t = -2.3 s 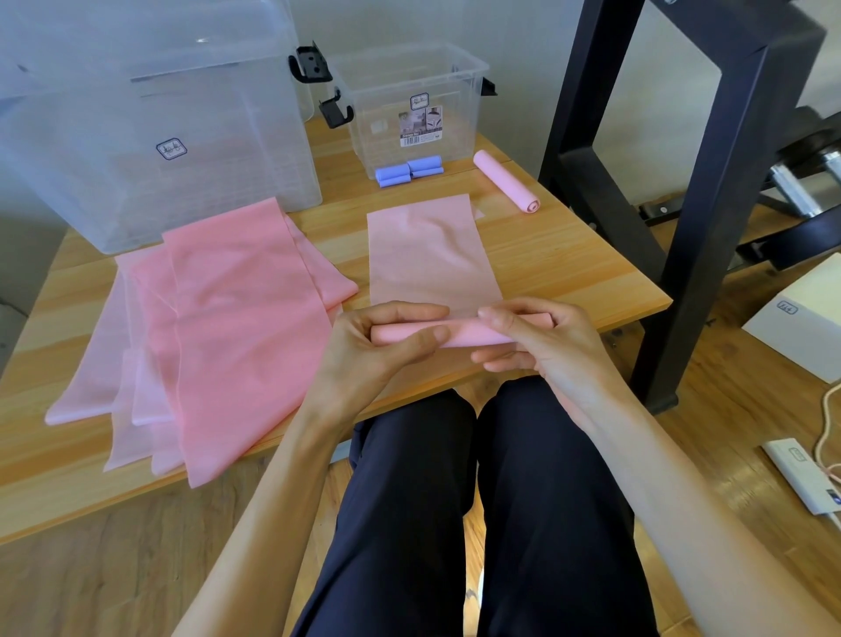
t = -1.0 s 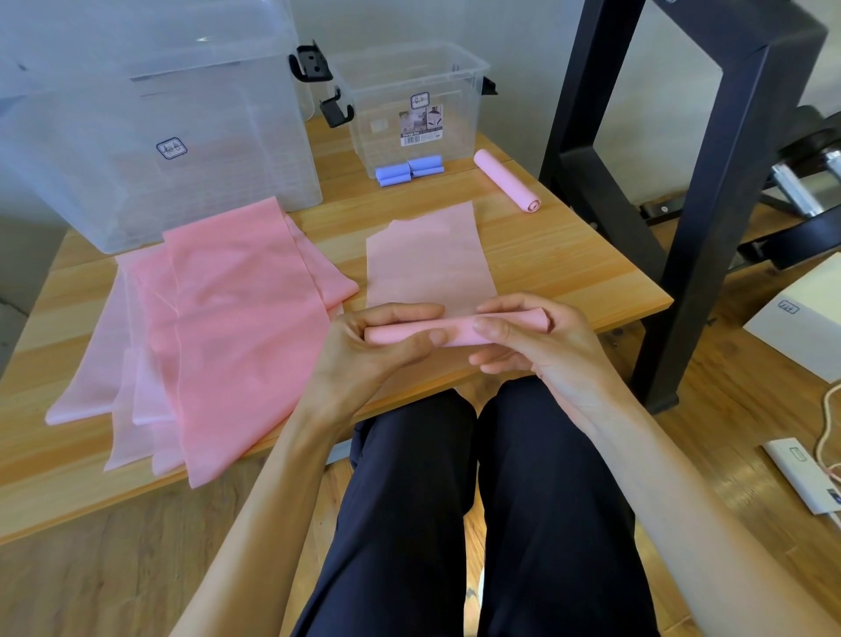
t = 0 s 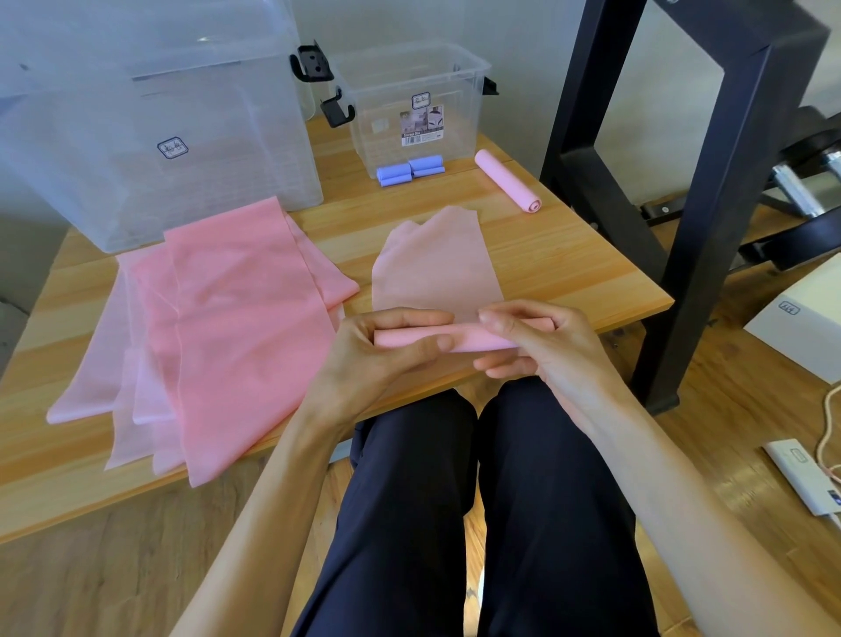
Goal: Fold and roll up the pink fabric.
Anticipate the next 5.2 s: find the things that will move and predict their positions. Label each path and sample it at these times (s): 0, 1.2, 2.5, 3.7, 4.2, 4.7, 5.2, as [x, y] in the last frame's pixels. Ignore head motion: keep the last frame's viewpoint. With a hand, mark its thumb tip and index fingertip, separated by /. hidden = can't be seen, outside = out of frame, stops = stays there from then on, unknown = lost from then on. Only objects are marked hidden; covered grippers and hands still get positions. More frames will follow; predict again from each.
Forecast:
light pink fabric strip: [443, 298] [441, 306] [445, 321] [449, 333] stops
left hand: [447, 337]/[449, 319] [440, 330]/[440, 314] [449, 345]/[444, 316] [434, 324]/[438, 321] [438, 332]/[438, 314] [439, 331]/[438, 315] [431, 326]/[431, 316]
right hand: [485, 313]/[474, 312] [481, 329]/[472, 316] [487, 310]/[478, 322] [477, 331]/[469, 323] [481, 322]/[475, 315] [488, 312]/[480, 314] [473, 331]/[467, 315]

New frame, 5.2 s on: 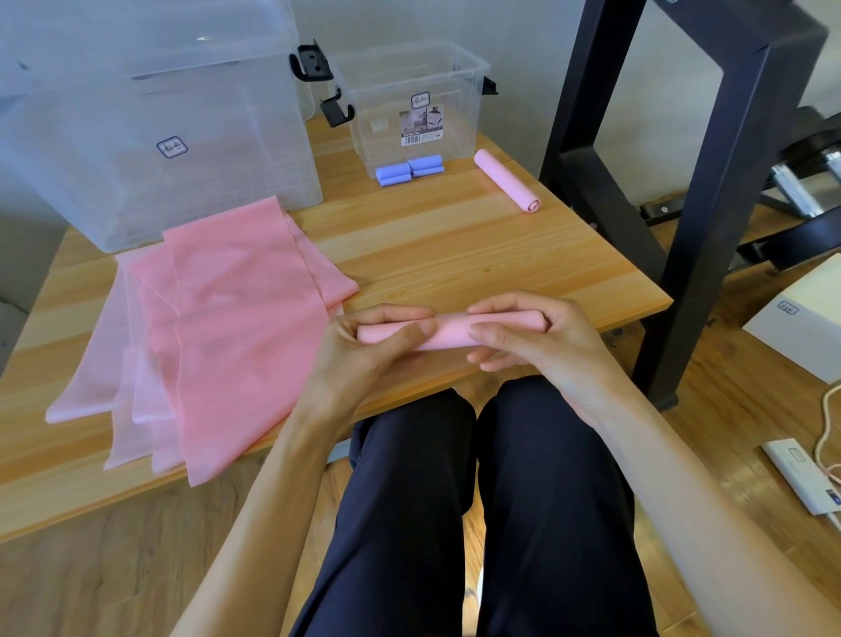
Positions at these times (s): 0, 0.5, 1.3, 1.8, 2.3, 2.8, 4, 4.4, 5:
light pink fabric strip: [452, 331] [456, 327] [455, 305] [484, 242] [496, 190] [493, 191] [496, 189] [502, 179] [495, 183]
left hand: [433, 325]/[433, 314] [435, 318]/[440, 309] [433, 284]/[432, 266] [461, 211]/[444, 205] [488, 162]/[485, 166] [492, 173]/[468, 162] [493, 171]/[457, 156] [475, 175]/[462, 166] [366, 205]/[364, 196]
right hand: [474, 330]/[468, 314] [484, 328]/[477, 310] [488, 311]/[487, 271] [523, 244]/[522, 234] [516, 206]/[519, 189] [509, 200]/[514, 192] [500, 204]/[515, 172] [503, 196]/[503, 187] [417, 240]/[415, 246]

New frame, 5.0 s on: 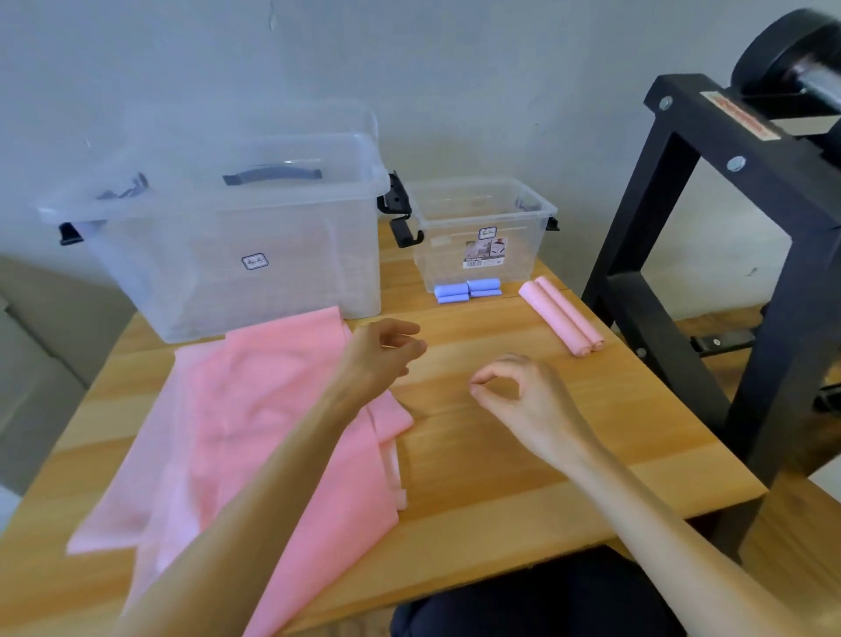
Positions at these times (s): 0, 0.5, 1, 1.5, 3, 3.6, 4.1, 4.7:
darker pink fabric strip: [286, 420] [286, 420] [255, 481] [308, 479] [318, 505] [274, 524] [277, 566] outside
left hand: [420, 341]/[418, 329] [269, 435]/[274, 414] [215, 503]/[212, 507] [197, 507]/[204, 469] [250, 394]/[228, 378] [223, 358]/[215, 374] [212, 379]/[186, 413] [131, 616]/outside
right hand: [472, 387]/[468, 393] [388, 439]/[384, 454] [339, 444]/[346, 456] [354, 384]/[351, 395] [343, 368]/[349, 378] [354, 335]/[344, 369] [350, 371]/[341, 376] [514, 579]/[460, 481]

